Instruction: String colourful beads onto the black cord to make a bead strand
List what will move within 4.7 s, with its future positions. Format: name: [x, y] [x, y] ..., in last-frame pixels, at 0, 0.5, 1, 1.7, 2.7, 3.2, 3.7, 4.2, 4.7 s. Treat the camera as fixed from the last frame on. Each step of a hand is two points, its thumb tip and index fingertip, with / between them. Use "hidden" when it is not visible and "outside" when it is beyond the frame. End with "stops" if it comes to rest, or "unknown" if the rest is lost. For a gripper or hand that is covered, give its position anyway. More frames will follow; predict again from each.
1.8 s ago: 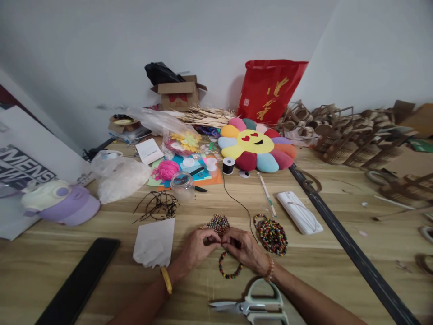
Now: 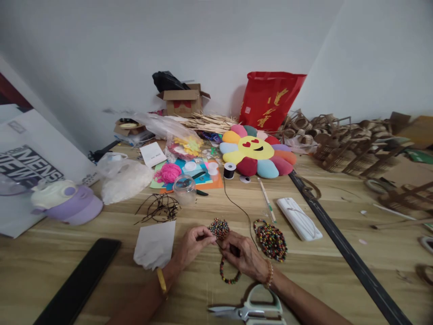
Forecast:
black cord strung with colourful beads: [230, 279] [229, 282] [228, 286] [227, 288] [230, 290] [231, 290] [228, 290] stops
left hand: [216, 237]/[212, 242] [219, 239]/[214, 245] [219, 242]/[215, 246] [220, 247]/[216, 249] stops
right hand: [224, 251]/[224, 254] [223, 257]/[223, 261] [234, 231]/[228, 249] [234, 230]/[227, 246] unknown

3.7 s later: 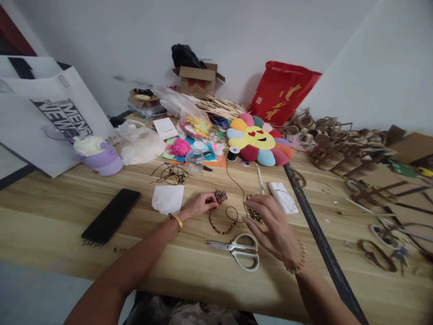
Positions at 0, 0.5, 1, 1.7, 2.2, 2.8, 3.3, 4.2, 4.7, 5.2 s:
left hand: [220, 205]/[218, 207] [220, 205]/[217, 207] [220, 205]/[216, 207] [219, 204]/[216, 206] [218, 202]/[216, 205] [215, 188]/[215, 191] [226, 193]/[230, 188] [226, 203]/[236, 201] [228, 202]/[237, 198] [225, 191]/[230, 194]
right hand: [246, 219]/[242, 211] [241, 219]/[239, 221] [245, 198]/[245, 201] [214, 207]/[217, 204] [215, 205]/[218, 205] [229, 200]/[229, 204] stops

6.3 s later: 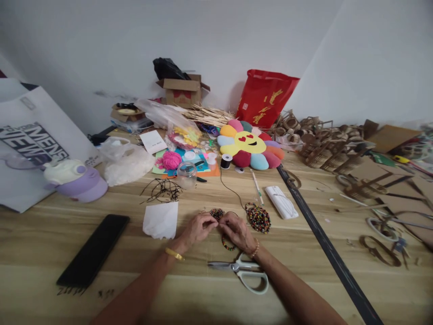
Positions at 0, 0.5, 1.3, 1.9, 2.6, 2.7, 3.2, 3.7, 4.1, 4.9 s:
black cord strung with colourful beads: [228, 246] [229, 247] [231, 247] [226, 243] [226, 241] [234, 246] [230, 242] [224, 232] stops
left hand: [216, 223]/[217, 227] [216, 221]/[217, 226] [215, 220]/[214, 225] [212, 216]/[211, 222] [209, 222]/[208, 229] [209, 222]/[208, 230] [212, 222]/[212, 228] [211, 223]/[212, 227] [211, 222]/[210, 228] [203, 216]/[206, 217]
right hand: [221, 224]/[220, 228] [228, 218]/[221, 221] [222, 237]/[218, 231] [221, 245]/[216, 241] [233, 247]/[231, 248] [226, 240]/[223, 234] [216, 225]/[217, 225] [216, 223]/[217, 227] [217, 223]/[217, 227] [217, 226]/[216, 230]

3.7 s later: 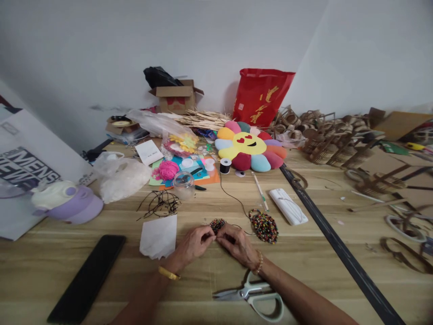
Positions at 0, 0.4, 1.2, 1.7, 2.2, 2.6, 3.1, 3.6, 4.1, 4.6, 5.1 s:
left hand: [212, 238]/[213, 242] [212, 237]/[212, 243] [203, 230]/[207, 231] [203, 233]/[207, 234] [204, 232]/[208, 234] [206, 230]/[209, 232] [207, 230]/[209, 232] [206, 229]/[208, 231] [210, 233]/[208, 232] [213, 245]/[211, 241] [215, 248]/[211, 244]

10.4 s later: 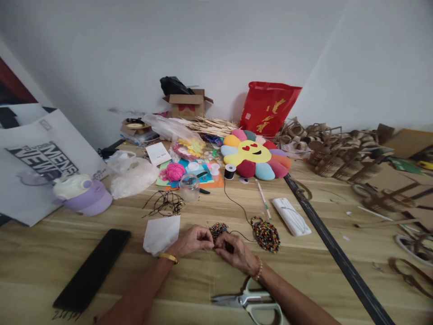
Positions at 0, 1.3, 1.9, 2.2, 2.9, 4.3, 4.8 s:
black cord strung with colourful beads: [225, 249] [225, 251] [224, 251] [225, 251] [231, 253] [237, 262] [230, 248]
left hand: [216, 248]/[211, 248] [214, 244]/[209, 244] [216, 246]/[211, 246] [216, 245]/[211, 245] [209, 231]/[207, 233] [211, 237]/[210, 237] [214, 245]/[212, 242]
right hand: [217, 250]/[217, 251] [216, 255]/[219, 255] [216, 254]/[216, 253] [217, 252]/[217, 252] [220, 241]/[221, 245] [220, 239]/[223, 243] [219, 244]/[221, 248]

